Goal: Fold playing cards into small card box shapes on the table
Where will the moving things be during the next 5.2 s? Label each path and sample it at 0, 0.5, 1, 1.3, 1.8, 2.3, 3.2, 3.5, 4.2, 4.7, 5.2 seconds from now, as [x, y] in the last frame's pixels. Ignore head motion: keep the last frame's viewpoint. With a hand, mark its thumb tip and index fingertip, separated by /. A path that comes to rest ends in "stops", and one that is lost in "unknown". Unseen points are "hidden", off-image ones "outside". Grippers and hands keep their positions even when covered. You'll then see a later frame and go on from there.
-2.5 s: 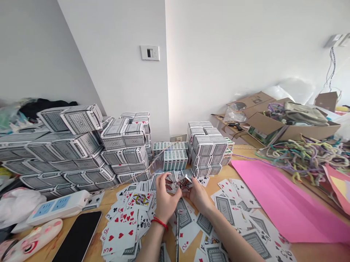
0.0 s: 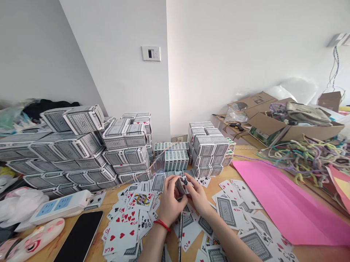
folded playing-card box piece: [181, 186] [182, 186] [183, 185] [185, 185] [186, 185] [185, 186] [188, 184] [189, 184] [187, 182] stops
left hand: [182, 195]/[181, 177] [184, 195]/[182, 177] [184, 195]/[184, 179] [186, 196]/[184, 179] [189, 196]/[185, 179] [188, 196]/[184, 179] [182, 184]/[185, 190] [182, 186]/[186, 188] [183, 190]/[183, 188] [189, 194]/[184, 191] [190, 198]/[186, 181]
right hand: [187, 183]/[184, 174] [187, 183]/[185, 173] [187, 186]/[188, 175] [187, 188]/[189, 176] [188, 188]/[189, 176] [186, 187]/[184, 181] [186, 189]/[188, 175] [185, 192]/[189, 172] [186, 188]/[188, 173] [189, 183]/[188, 173] [190, 187]/[189, 172]

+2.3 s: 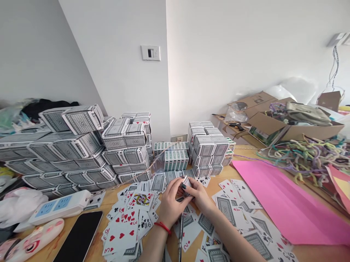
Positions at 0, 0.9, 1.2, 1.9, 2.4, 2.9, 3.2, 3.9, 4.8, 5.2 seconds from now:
left hand: [188, 196]/[184, 179] [182, 184]/[185, 190] [181, 186]/[185, 188] [182, 190]/[183, 188] [189, 194]/[183, 191] [190, 198]/[186, 181] [189, 200]/[187, 183] [189, 200]/[187, 182] [178, 191]/[178, 177] [177, 193]/[180, 177]
right hand: [185, 187]/[183, 181] [186, 189]/[187, 174] [185, 192]/[189, 172] [186, 188]/[188, 173] [189, 183]/[188, 173] [189, 187]/[188, 172] [189, 189]/[187, 173] [190, 188]/[187, 172] [188, 184]/[185, 176] [187, 184]/[185, 177]

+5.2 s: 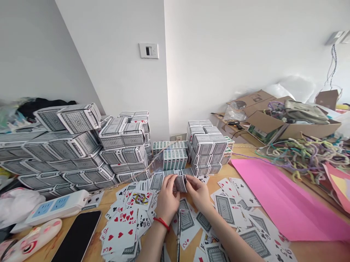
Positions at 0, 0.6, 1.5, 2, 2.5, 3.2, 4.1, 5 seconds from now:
folded playing-card box piece: [180, 183] [180, 183] [182, 184] [179, 181] [181, 181] [181, 187] [181, 194] [178, 188]
left hand: [176, 192]/[179, 176] [175, 191]/[177, 175] [176, 192]/[179, 177] [174, 190]/[175, 175] [177, 187]/[179, 177] [176, 184]/[179, 184] [177, 184]/[179, 186] [179, 185]/[176, 184]
right hand: [186, 183]/[184, 176] [186, 182]/[181, 180] [188, 180]/[185, 190] [181, 189]/[179, 190] [186, 185]/[182, 186] [185, 185]/[180, 185] [184, 186]/[183, 189] [182, 186]/[183, 188]

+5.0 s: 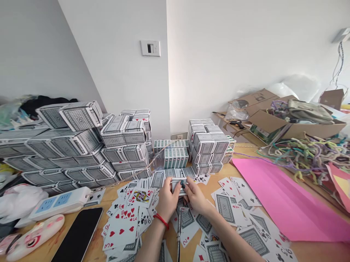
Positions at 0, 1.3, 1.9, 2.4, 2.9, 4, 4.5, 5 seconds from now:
six of clubs playing card: hidden hidden hidden hidden [178, 179] [182, 181] [169, 170] [178, 180]
nine of spades playing card: hidden hidden hidden hidden [184, 194] [183, 171] [187, 173] [185, 176]
left hand: [180, 184]/[177, 183] [165, 178]/[171, 184] unknown
right hand: [183, 185]/[184, 187] [190, 176]/[187, 178] [184, 188]/[184, 179] [191, 185]/[183, 179] [187, 190]/[181, 187] [195, 175]/[192, 176] [197, 174]/[193, 175] [193, 175]/[193, 178]

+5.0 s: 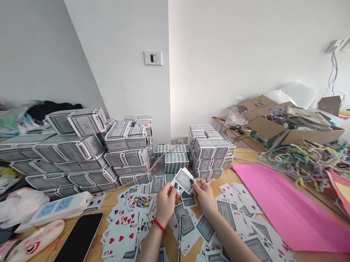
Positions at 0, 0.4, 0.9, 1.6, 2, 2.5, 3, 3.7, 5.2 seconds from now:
six of clubs playing card: [179, 185] [178, 184] [178, 181] [185, 179] [178, 186] [176, 182] [177, 183] [178, 184] [189, 185]
left hand: [176, 187]/[176, 195] [176, 186]/[176, 194] [177, 188]/[176, 193] [184, 193]/[184, 190] [177, 188]/[176, 183] [180, 188]/[179, 186] [178, 187]/[178, 191] [180, 188]/[179, 197] [178, 186]/[184, 185]
right hand: [194, 181]/[193, 184] [194, 180]/[193, 185] [193, 181]/[193, 183] [189, 184]/[189, 184] [189, 187]/[186, 187] [190, 184]/[188, 187] [190, 184]/[193, 192] [191, 184]/[189, 188] [190, 186]/[189, 191]

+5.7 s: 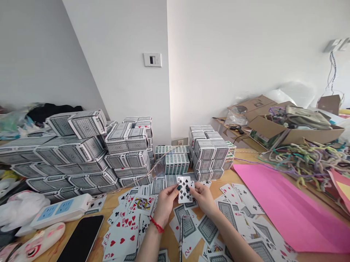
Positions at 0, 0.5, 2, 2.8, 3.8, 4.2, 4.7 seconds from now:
left hand: [181, 188]/[184, 187] [180, 188]/[182, 185] [177, 189]/[178, 195] [175, 188]/[176, 197] [182, 190]/[180, 197] [180, 190]/[176, 200] [177, 188]/[175, 197]
right hand: [190, 188]/[194, 194] [189, 189]/[198, 194] [186, 193]/[192, 196] [184, 197]/[187, 197] [191, 185]/[190, 188] [190, 186]/[190, 189] [188, 187]/[189, 192]

